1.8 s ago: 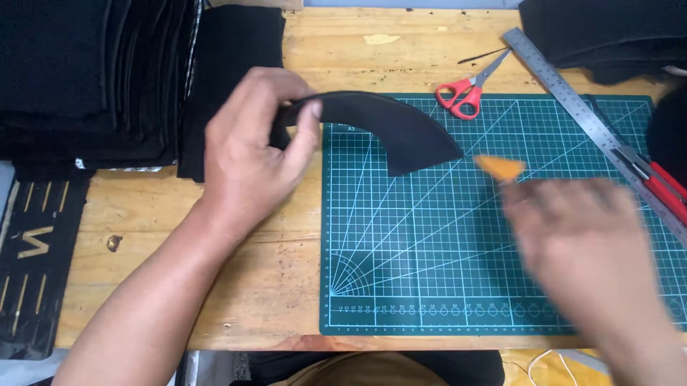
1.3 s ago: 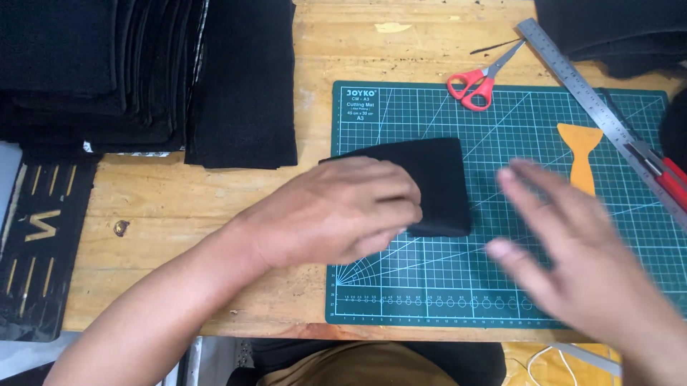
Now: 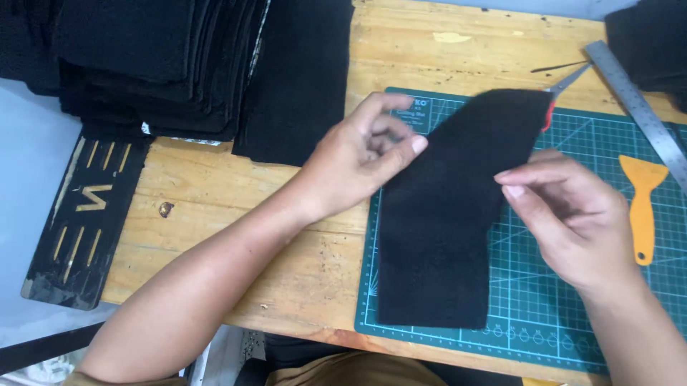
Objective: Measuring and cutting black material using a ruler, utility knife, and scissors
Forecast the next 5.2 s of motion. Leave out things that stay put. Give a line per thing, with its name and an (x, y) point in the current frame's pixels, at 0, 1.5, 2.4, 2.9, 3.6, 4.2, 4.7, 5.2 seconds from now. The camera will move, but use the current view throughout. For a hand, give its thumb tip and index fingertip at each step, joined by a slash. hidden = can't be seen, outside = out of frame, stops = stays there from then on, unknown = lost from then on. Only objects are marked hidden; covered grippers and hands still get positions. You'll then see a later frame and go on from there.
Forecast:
black rectangular fabric piece: (451, 209) (425, 211) (425, 210) (430, 211) (424, 211) (419, 216) (422, 211) (426, 214)
left hand: (420, 143)/(412, 104) (416, 166)/(406, 152) (425, 180)/(416, 136) (424, 183)/(417, 137) (422, 183)/(415, 136) (409, 188)/(410, 137) (400, 199)/(400, 141) (400, 199)/(398, 132)
right hand: (507, 191)/(500, 180) (423, 301)/(390, 285) (418, 312)/(388, 296) (419, 317)/(388, 298) (420, 322)/(384, 302) (423, 326)/(381, 299) (427, 328)/(379, 301) (418, 323)/(384, 307)

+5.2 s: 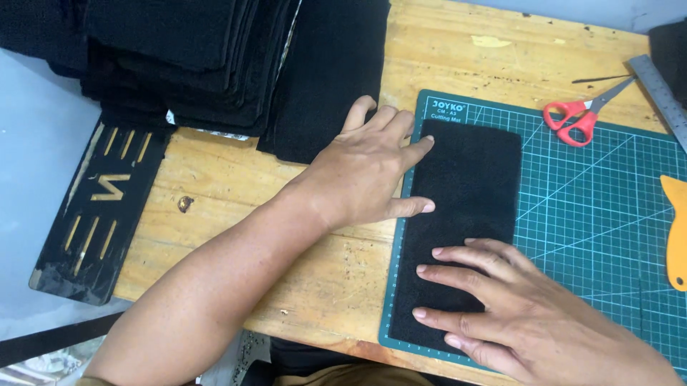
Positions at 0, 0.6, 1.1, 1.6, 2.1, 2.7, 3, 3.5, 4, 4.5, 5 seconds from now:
right hand: (449, 344)/(412, 323) (452, 346)/(408, 321) (453, 340)/(409, 321) (459, 333)/(416, 322) (458, 334)/(416, 322) (455, 337)/(413, 322) (455, 335)/(413, 323) (463, 360)/(405, 328) (433, 367)/(398, 325) (404, 381)/(388, 324) (400, 381)/(389, 324)

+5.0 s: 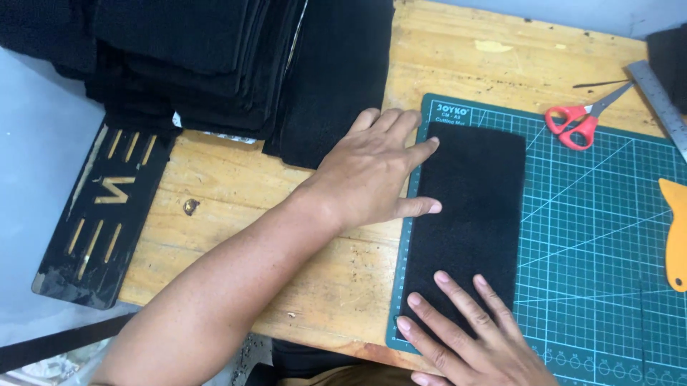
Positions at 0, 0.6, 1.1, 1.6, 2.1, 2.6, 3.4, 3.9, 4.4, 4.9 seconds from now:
black rectangular fabric piece: (466, 234) (465, 236) (466, 237) (463, 233) (464, 234) (465, 233) (467, 238) (467, 235) (467, 243) (474, 248)
left hand: (438, 210)/(436, 141) (442, 203)/(434, 142) (451, 204)/(434, 148) (451, 204)/(436, 148) (451, 204)/(436, 147) (450, 205)/(435, 147) (452, 206)/(444, 142) (456, 207)/(442, 139) (470, 217)/(437, 143) (475, 212)/(496, 148)

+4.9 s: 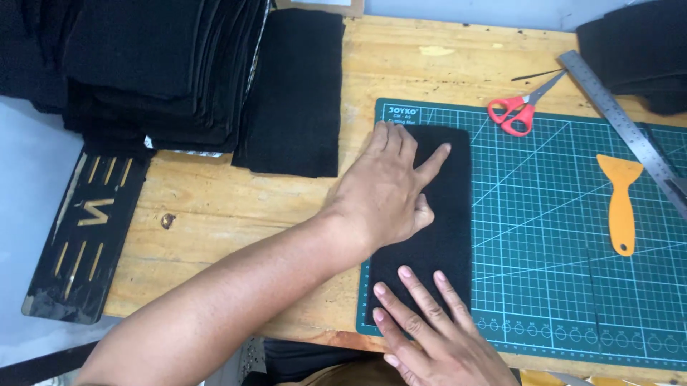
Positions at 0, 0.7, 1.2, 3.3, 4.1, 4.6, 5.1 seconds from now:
steel ruler: (631, 134) (631, 134) (631, 134) (644, 177) (521, 260) (475, 230) (461, 219)
left hand: (429, 200)/(441, 141) (438, 204)/(456, 152) (458, 217)/(465, 153) (460, 215)/(463, 152) (461, 215)/(463, 152) (463, 214)/(460, 150) (451, 208)/(447, 149)
right hand: (382, 356)/(373, 312) (383, 347)/(376, 312) (388, 346)/(380, 313) outside (547, 368)/(540, 310) (494, 365)/(498, 306) (460, 359)/(482, 296)

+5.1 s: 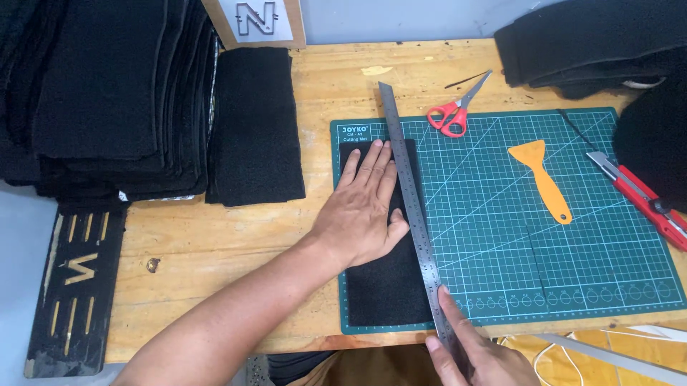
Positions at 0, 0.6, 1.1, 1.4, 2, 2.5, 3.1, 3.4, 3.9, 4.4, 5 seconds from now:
steel ruler: (416, 220) (412, 216) (409, 217) (405, 219) stops
right hand: (433, 342)/(445, 284) (426, 342)/(442, 283) (415, 342)/(437, 285) (397, 355)/(427, 289) (422, 370)/(429, 325) (417, 371)/(428, 342) (415, 366)/(429, 326) stops

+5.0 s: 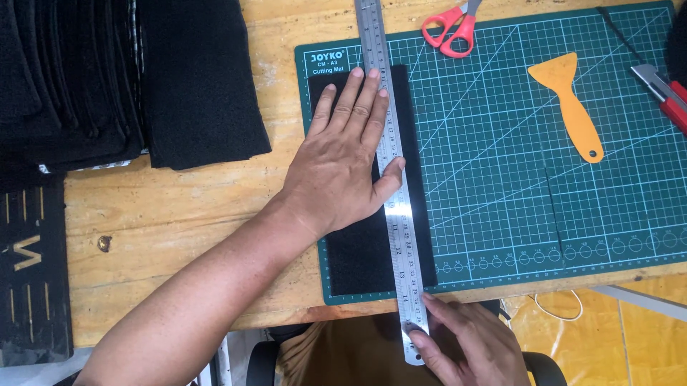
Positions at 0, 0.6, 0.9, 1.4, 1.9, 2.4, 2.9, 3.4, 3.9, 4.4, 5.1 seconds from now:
red utility knife: (670, 102) (670, 102) (670, 102) (670, 102) (670, 102) (670, 102) (670, 102) outside outside outside (504, 143)
left hand: (402, 160)/(386, 88) (403, 160)/(386, 89) (402, 160)/(386, 89) (403, 161)/(391, 93) (406, 164)/(394, 101) (407, 220)/(394, 109) (409, 220)/(397, 106) (410, 223)/(396, 107) (412, 222)/(399, 105) stops
right hand: (412, 336)/(426, 296) (410, 336)/(427, 296) (408, 335)/(400, 285) (410, 336)/(398, 287) (411, 336)/(400, 289) (410, 335)/(399, 288) (571, 193)/(581, 165) outside (686, 147)/outside outside (490, 168)/(524, 90)

